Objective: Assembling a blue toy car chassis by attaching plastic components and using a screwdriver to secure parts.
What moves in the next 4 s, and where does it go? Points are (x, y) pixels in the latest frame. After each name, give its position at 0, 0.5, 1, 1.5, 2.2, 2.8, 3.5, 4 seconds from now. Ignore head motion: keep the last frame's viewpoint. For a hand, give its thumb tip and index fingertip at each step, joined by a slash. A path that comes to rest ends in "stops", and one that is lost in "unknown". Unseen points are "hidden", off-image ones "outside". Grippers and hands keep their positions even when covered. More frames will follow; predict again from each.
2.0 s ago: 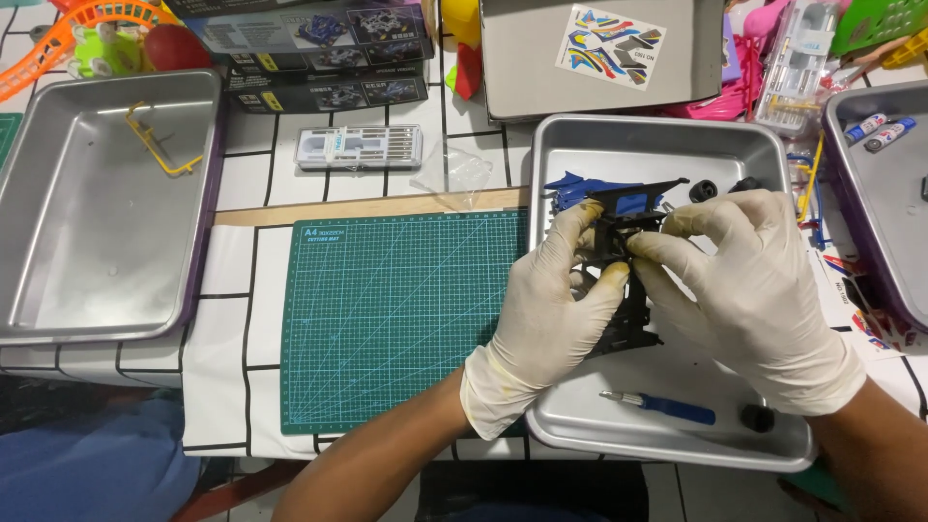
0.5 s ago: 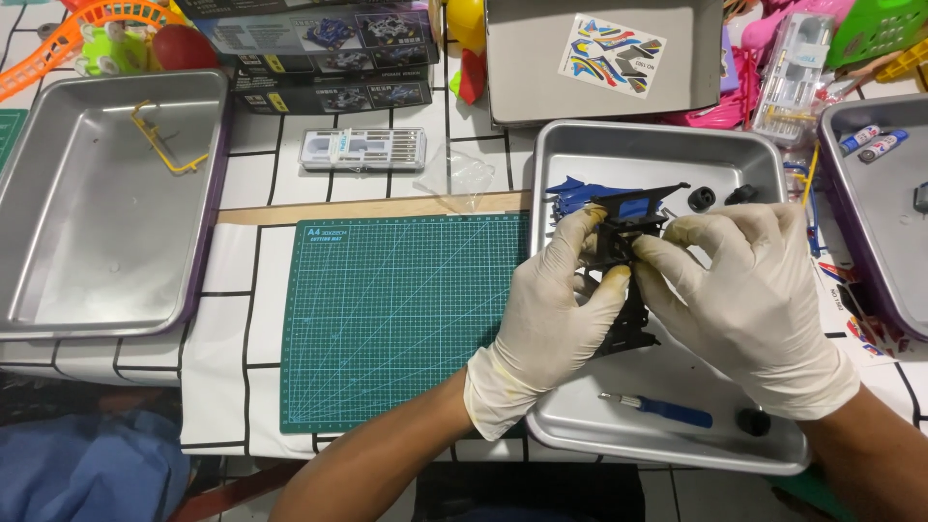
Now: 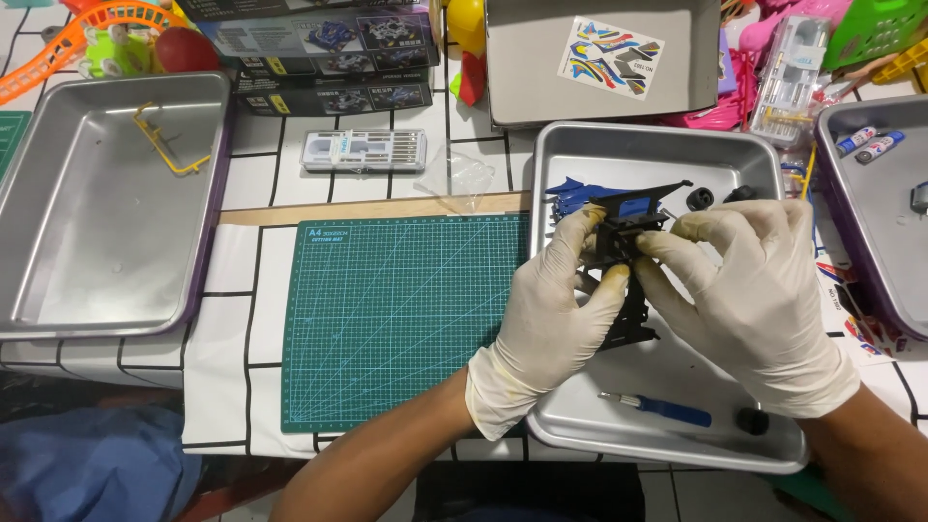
right hand: (643, 243)/(651, 235) (637, 247)/(647, 254) (658, 246)/(652, 254) (646, 247)/(653, 238) (650, 252)/(665, 230) (651, 258)/(691, 220) (645, 252)/(645, 237) (664, 255)/(633, 238)

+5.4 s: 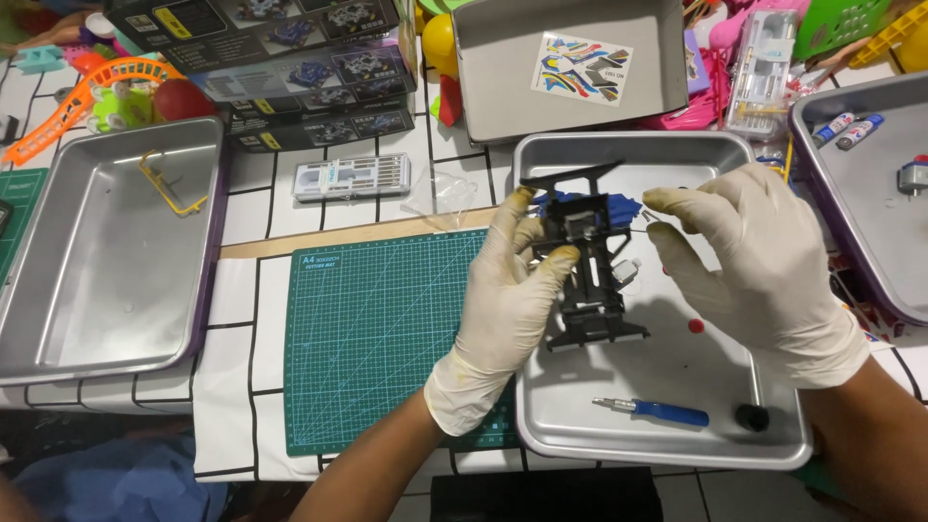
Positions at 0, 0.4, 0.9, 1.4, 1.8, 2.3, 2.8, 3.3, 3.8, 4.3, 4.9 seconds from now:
black toy car chassis: (584, 258) (534, 229) (546, 237) (569, 259) (589, 282) (600, 292) (599, 290) (602, 285) (601, 288) (598, 290) (594, 294)
small silver and blue motor: (625, 271) (620, 276) (641, 249) (678, 203) (640, 234) (610, 257) (605, 249) (605, 239) (604, 244) (604, 249) (603, 259)
left hand: (571, 251)/(533, 189) (523, 220)/(474, 163) (535, 230)/(492, 170) (555, 250)/(537, 188) (576, 271)/(571, 203) (589, 281)/(587, 223) (586, 276)/(584, 219) (580, 265)/(573, 218) (582, 263)/(574, 219) (589, 262)/(580, 225) (595, 265)/(588, 232)
right hand: (659, 220)/(654, 195) (627, 287)/(630, 282) (646, 269)/(633, 239) (673, 212)/(658, 174) (638, 253)/(656, 223) (610, 276)/(631, 255) (611, 267)/(623, 245) (648, 226)/(653, 174) (639, 228)/(654, 151) (620, 253)/(612, 176) (614, 263)/(604, 211)

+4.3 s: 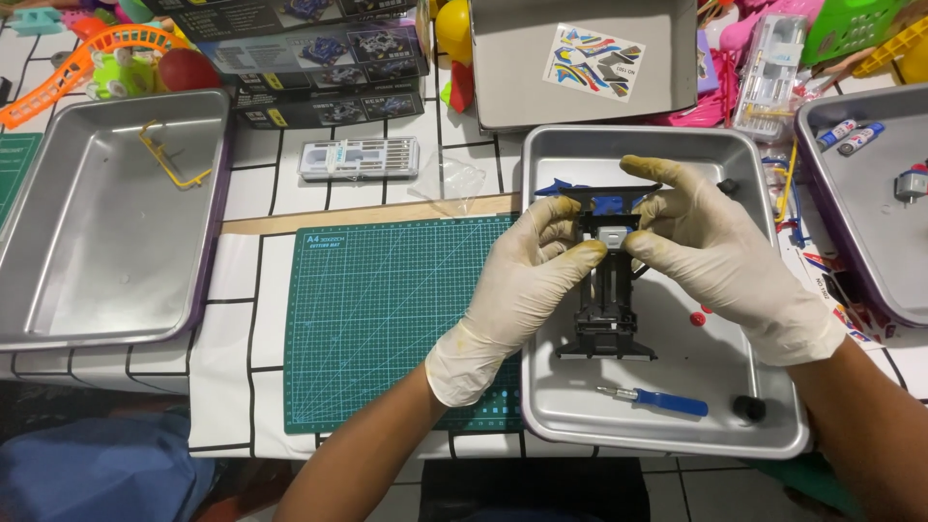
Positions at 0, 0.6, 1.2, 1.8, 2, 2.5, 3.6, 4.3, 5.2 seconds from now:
small silver and blue motor: (615, 236) (613, 246) (620, 249) (626, 254) (623, 255) (619, 248) (619, 239) stops
left hand: (600, 247)/(591, 212) (606, 252)/(599, 219) (612, 265)/(604, 223) (609, 267)/(610, 229) (613, 273)/(608, 220) (609, 262)/(599, 214) (602, 257)/(594, 207) (590, 248)/(589, 204) (588, 246)/(589, 208)
right hand: (630, 241)/(625, 165) (624, 250)/(616, 200) (625, 261)/(626, 196) (627, 265)/(636, 214) (630, 260)/(642, 204) (629, 257)/(627, 191) (636, 240)/(640, 174) stops

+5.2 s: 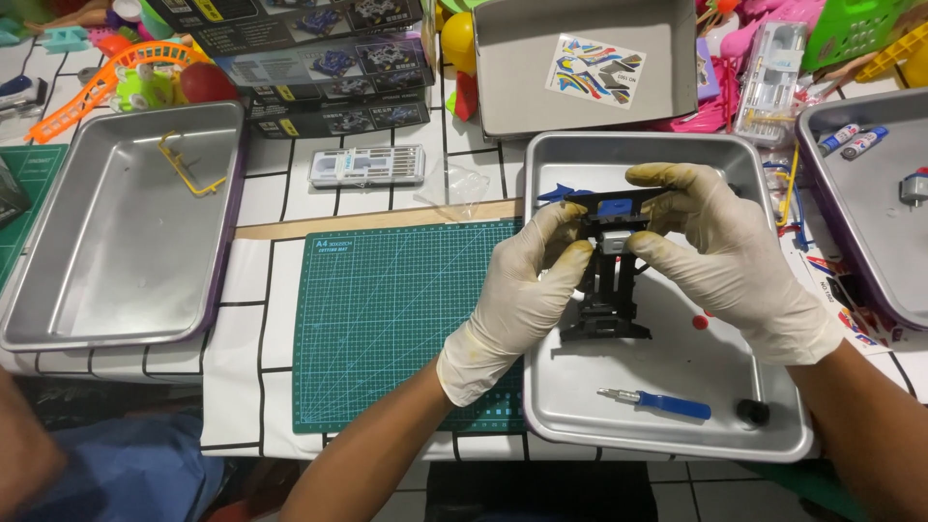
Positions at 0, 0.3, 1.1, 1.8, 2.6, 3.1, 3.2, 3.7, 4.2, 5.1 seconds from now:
black toy car chassis: (609, 270) (608, 270) (608, 270) (608, 271) (595, 254) (593, 254) (600, 266) (588, 267) (502, 208) (508, 213)
small silver and blue motor: (618, 242) (617, 243) (616, 242) (616, 244) (599, 226) (599, 224) (609, 237) (592, 242) (489, 173) (503, 175)
left hand: (587, 247)/(589, 211) (584, 249)/(586, 210) (586, 247)/(589, 214) (584, 247)/(586, 212) (572, 237)/(569, 196) (571, 236)/(562, 186) (581, 245)/(574, 193) (588, 244)/(586, 208) (476, 173)/(470, 155) (513, 183)/(489, 151)
right hand: (632, 244)/(636, 178) (632, 244)/(636, 178) (628, 245)/(636, 177) (629, 246)/(634, 178) (649, 224)/(643, 161) (642, 228)/(643, 156) (634, 238)/(633, 162) (667, 211)/(644, 161) (640, 239)/(628, 231) (578, 254)/(567, 243)

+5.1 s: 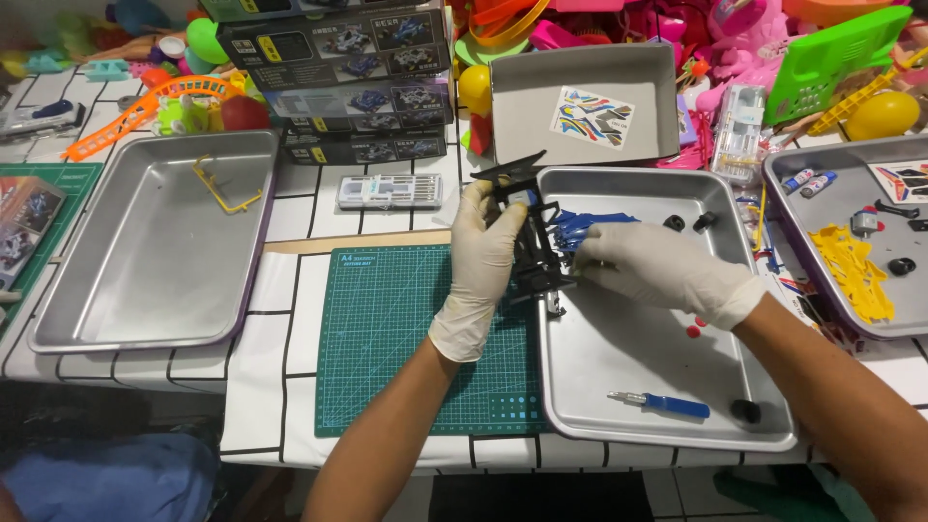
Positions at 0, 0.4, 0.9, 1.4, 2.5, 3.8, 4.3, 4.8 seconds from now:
black toy car chassis: (526, 232) (594, 273) (600, 305) (604, 351) stops
small silver and blue motor: (522, 200) (597, 246) (612, 278) (613, 316) hidden hidden hidden hidden
left hand: (530, 207)/(510, 179) (597, 256)/(575, 211) (615, 287)/(595, 224) (619, 309)/(582, 278) (593, 254)/(599, 247) (598, 262)/(604, 245) (580, 255)/(582, 251) (575, 255)/(579, 231)
right hand: (585, 271)/(575, 262) (662, 236)/(649, 227) (640, 253)/(645, 255) (675, 242)/(668, 245) (619, 262)/(618, 250) (628, 239)/(628, 223) (620, 260)/(617, 251) (607, 303)/(597, 307)

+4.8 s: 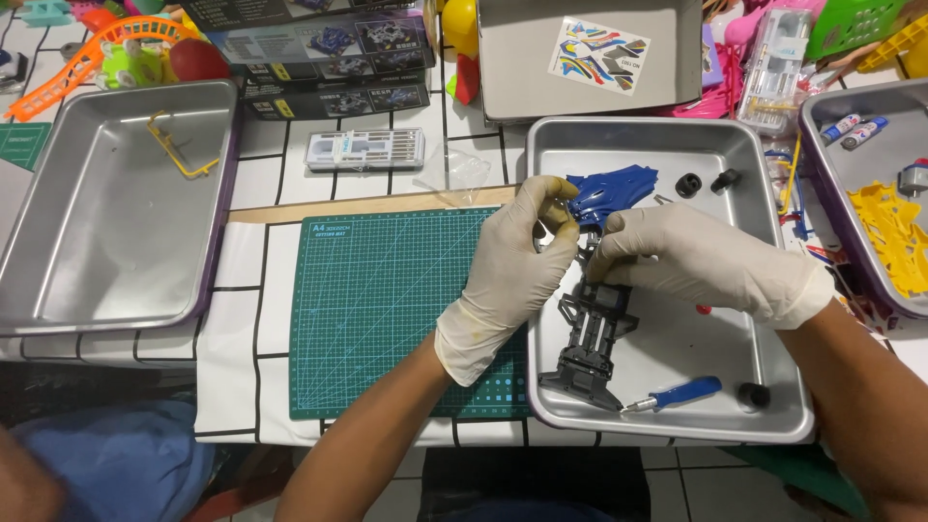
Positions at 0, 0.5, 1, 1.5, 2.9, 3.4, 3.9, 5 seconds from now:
black toy car chassis: (594, 331) (594, 331) (594, 331) (594, 331) (604, 320) (613, 316) (606, 294) (602, 280)
small silver and blue motor: hidden hidden hidden hidden (613, 289) (609, 285) (603, 255) (601, 243)
thin metal axle rod: hidden hidden hidden hidden (627, 191) (630, 202) (658, 225) (641, 226)
left hand: (569, 226)/(575, 198) (567, 228)/(572, 200) (570, 230)/(576, 200) (570, 229)/(576, 199) (611, 314)/(614, 241) (598, 300)/(588, 266) (591, 270)/(583, 238) (590, 260)/(585, 225)
right hand: (606, 278)/(595, 284) (608, 278)/(594, 278) (606, 275)/(599, 280) (594, 271)/(589, 277) (668, 199)/(655, 186) (673, 201)/(662, 194) (691, 222)/(677, 227) (669, 228)/(657, 231)

